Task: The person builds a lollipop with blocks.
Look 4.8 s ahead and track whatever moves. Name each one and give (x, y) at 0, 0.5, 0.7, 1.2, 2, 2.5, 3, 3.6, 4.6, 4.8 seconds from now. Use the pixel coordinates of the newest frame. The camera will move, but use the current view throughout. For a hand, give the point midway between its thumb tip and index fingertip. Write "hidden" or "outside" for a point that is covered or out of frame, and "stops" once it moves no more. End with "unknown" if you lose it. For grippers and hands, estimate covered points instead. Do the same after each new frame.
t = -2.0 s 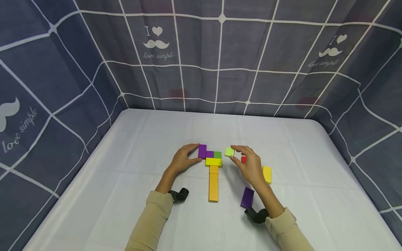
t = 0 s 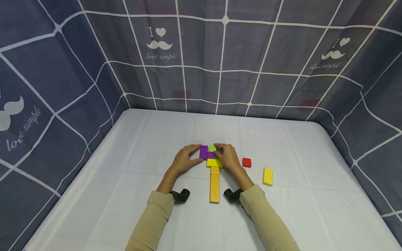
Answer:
red square block: (247, 162) (247, 162) (247, 162) (247, 162) (247, 162) (247, 162) (247, 162) (247, 162) (231, 144) (225, 145)
right hand: (212, 149) (212, 149) (212, 149) (212, 149) (216, 146) (236, 147) (248, 157) (249, 164) (230, 144) (225, 145)

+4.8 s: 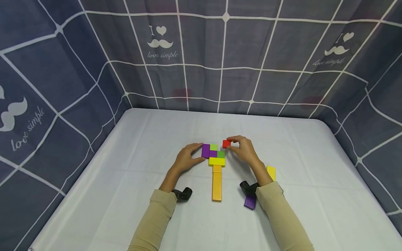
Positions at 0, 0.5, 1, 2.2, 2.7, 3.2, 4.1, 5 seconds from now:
yellow rectangular block: (271, 173) (271, 173) (271, 173) (271, 173) (271, 173) (271, 173) (270, 174) (264, 167)
right hand: (226, 144) (222, 147) (221, 148) (240, 152) (266, 163) (271, 172) (274, 178) (267, 169)

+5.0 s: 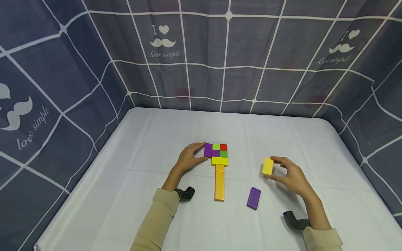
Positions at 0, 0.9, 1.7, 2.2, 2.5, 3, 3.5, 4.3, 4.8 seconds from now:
yellow rectangular block: (268, 167) (243, 153) (233, 152) stops
right hand: (270, 169) (245, 153) (234, 153) (232, 153) (232, 153) (231, 153) (231, 152) (243, 164) (249, 190)

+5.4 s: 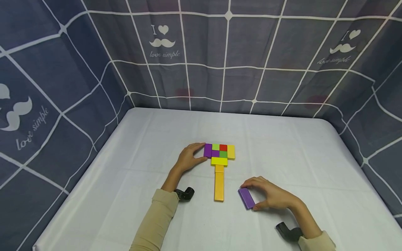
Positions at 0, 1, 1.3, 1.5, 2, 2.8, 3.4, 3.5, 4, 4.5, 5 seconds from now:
purple rectangular block: (247, 198) (245, 181) (245, 182) (245, 181) (245, 180) (247, 177) (240, 147) (239, 143) (229, 134) (223, 139) (222, 141)
right hand: (247, 200) (244, 183) (245, 184) (246, 182) (248, 182) (250, 180) (243, 150) (241, 146) (231, 135) (224, 140) (224, 141)

